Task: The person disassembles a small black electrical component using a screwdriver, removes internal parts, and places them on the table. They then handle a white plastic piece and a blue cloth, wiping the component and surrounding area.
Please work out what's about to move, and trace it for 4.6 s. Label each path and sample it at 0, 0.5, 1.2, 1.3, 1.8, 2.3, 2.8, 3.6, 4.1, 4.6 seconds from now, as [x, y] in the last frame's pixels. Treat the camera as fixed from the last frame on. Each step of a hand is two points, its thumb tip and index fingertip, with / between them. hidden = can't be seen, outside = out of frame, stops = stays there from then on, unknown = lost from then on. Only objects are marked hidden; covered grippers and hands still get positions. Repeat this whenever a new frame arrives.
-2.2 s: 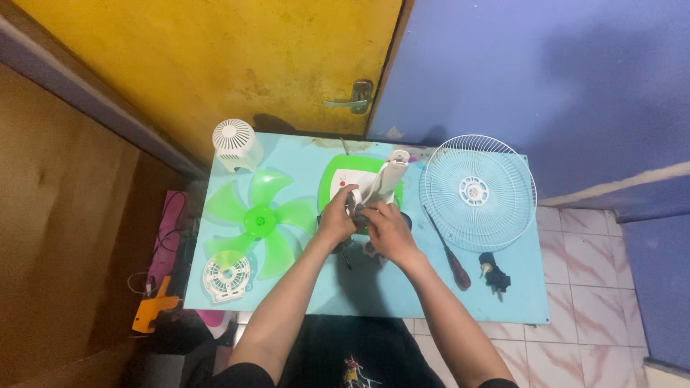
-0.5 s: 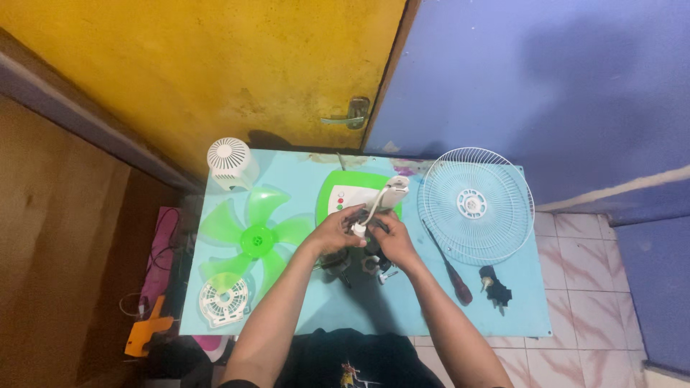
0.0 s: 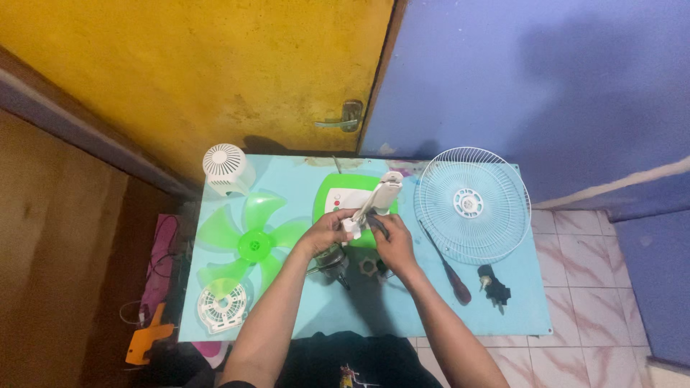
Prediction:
dark blue cloth: [377, 226] [371, 232] [369, 235] [370, 237] [358, 237] [364, 234] [367, 233] [387, 236] [371, 230] [377, 226]
left hand: [353, 237]/[360, 213] [349, 229]/[354, 212] [346, 225]/[351, 214] stops
right hand: [373, 231]/[370, 218] [367, 237]/[361, 223] [365, 234]/[360, 226] [365, 235]/[361, 227] [354, 242]/[351, 228] [366, 244]/[357, 234] [367, 241]/[358, 234] [373, 237]/[367, 225] [370, 232]/[366, 221] [375, 224]/[373, 214]

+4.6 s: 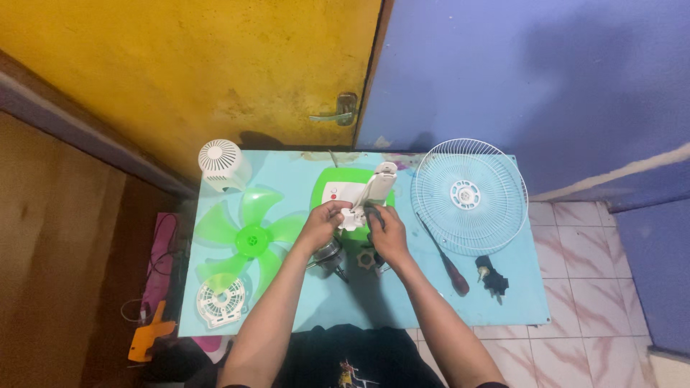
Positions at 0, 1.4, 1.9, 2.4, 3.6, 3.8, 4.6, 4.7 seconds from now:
dark blue cloth: [374, 219] [368, 220] [377, 219] [394, 223] [388, 223] [361, 227] [391, 219] [396, 215]
left hand: [343, 217]/[351, 207] [341, 210]/[338, 195] [341, 214]/[339, 208] stops
right hand: [373, 217]/[371, 207] [352, 226]/[362, 213] [372, 221]/[375, 209] [363, 228]/[356, 215] [364, 229]/[353, 218] [359, 234]/[348, 224] [364, 227]/[352, 219] [365, 225]/[355, 217]

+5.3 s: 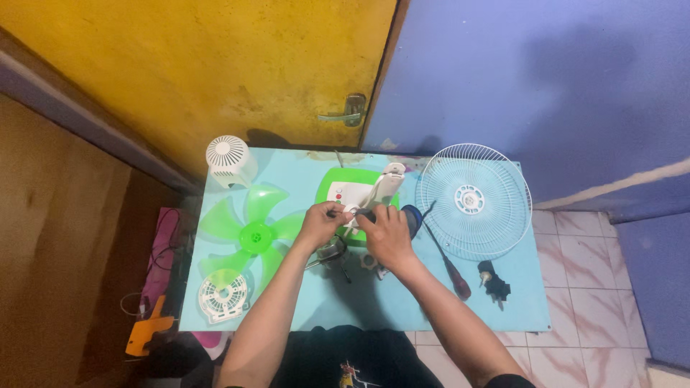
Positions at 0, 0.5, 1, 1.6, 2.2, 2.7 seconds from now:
dark blue cloth: [403, 219] [365, 233] [382, 226] [368, 214] [376, 227] [375, 213]
left hand: [350, 216]/[347, 212] [349, 216]/[346, 212] [345, 223]/[344, 216] [342, 232]/[347, 214] [346, 234]/[349, 214] [354, 228]/[349, 216]
right hand: [371, 227]/[361, 220] [364, 235]/[356, 224] [382, 230]/[381, 215] [363, 233]/[353, 214] [376, 235]/[370, 218] [370, 226]/[361, 208]

